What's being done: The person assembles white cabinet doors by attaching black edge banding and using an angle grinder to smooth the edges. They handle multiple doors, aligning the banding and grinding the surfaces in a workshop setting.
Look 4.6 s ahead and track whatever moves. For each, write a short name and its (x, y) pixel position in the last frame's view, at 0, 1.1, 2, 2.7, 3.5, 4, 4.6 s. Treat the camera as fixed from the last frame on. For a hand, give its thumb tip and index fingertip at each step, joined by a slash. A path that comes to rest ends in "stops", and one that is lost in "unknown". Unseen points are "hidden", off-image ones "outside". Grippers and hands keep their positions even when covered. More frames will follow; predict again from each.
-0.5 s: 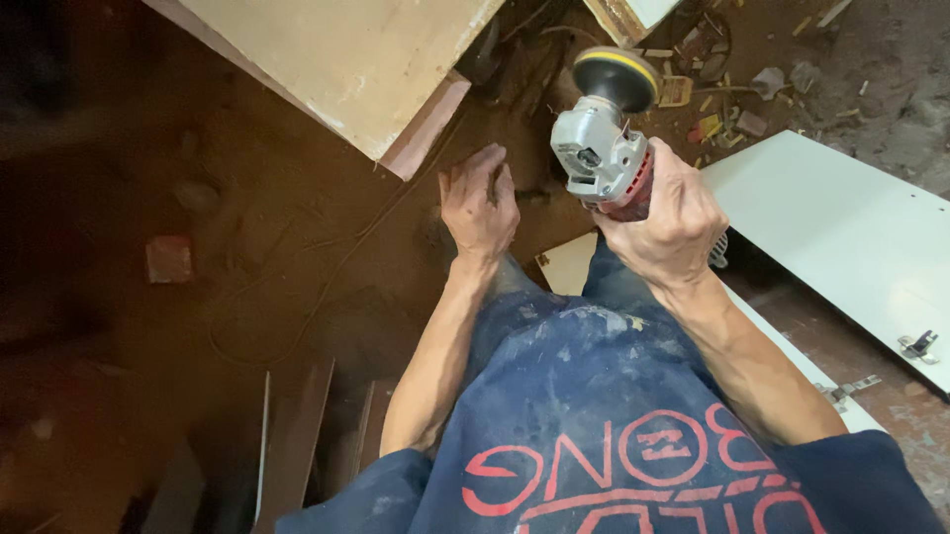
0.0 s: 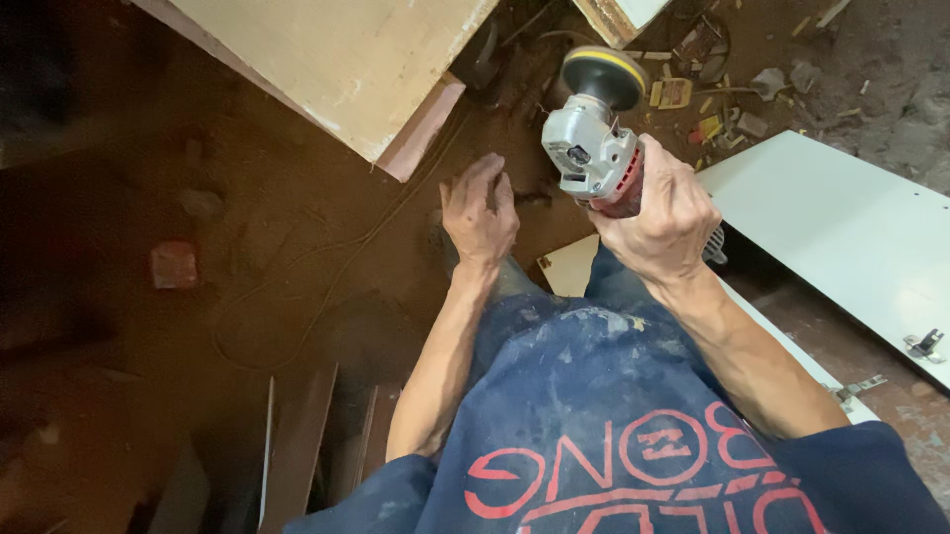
red and silver angle grinder: (601, 142) (593, 143) (589, 148) (787, 136) (651, 145) (669, 137) (648, 144)
left hand: (501, 177)/(497, 161) (499, 181)/(497, 168) (500, 178)/(499, 167) (621, 135)/(618, 45) (532, 184)/(523, 145) (527, 157)/(521, 117) (532, 152)/(526, 113)
right hand: (590, 188)/(646, 132) (584, 189)/(640, 135) (574, 196)/(634, 138) (717, 206)/(811, 155) (627, 219)/(695, 137) (630, 218)/(708, 132) (618, 218)/(686, 134)

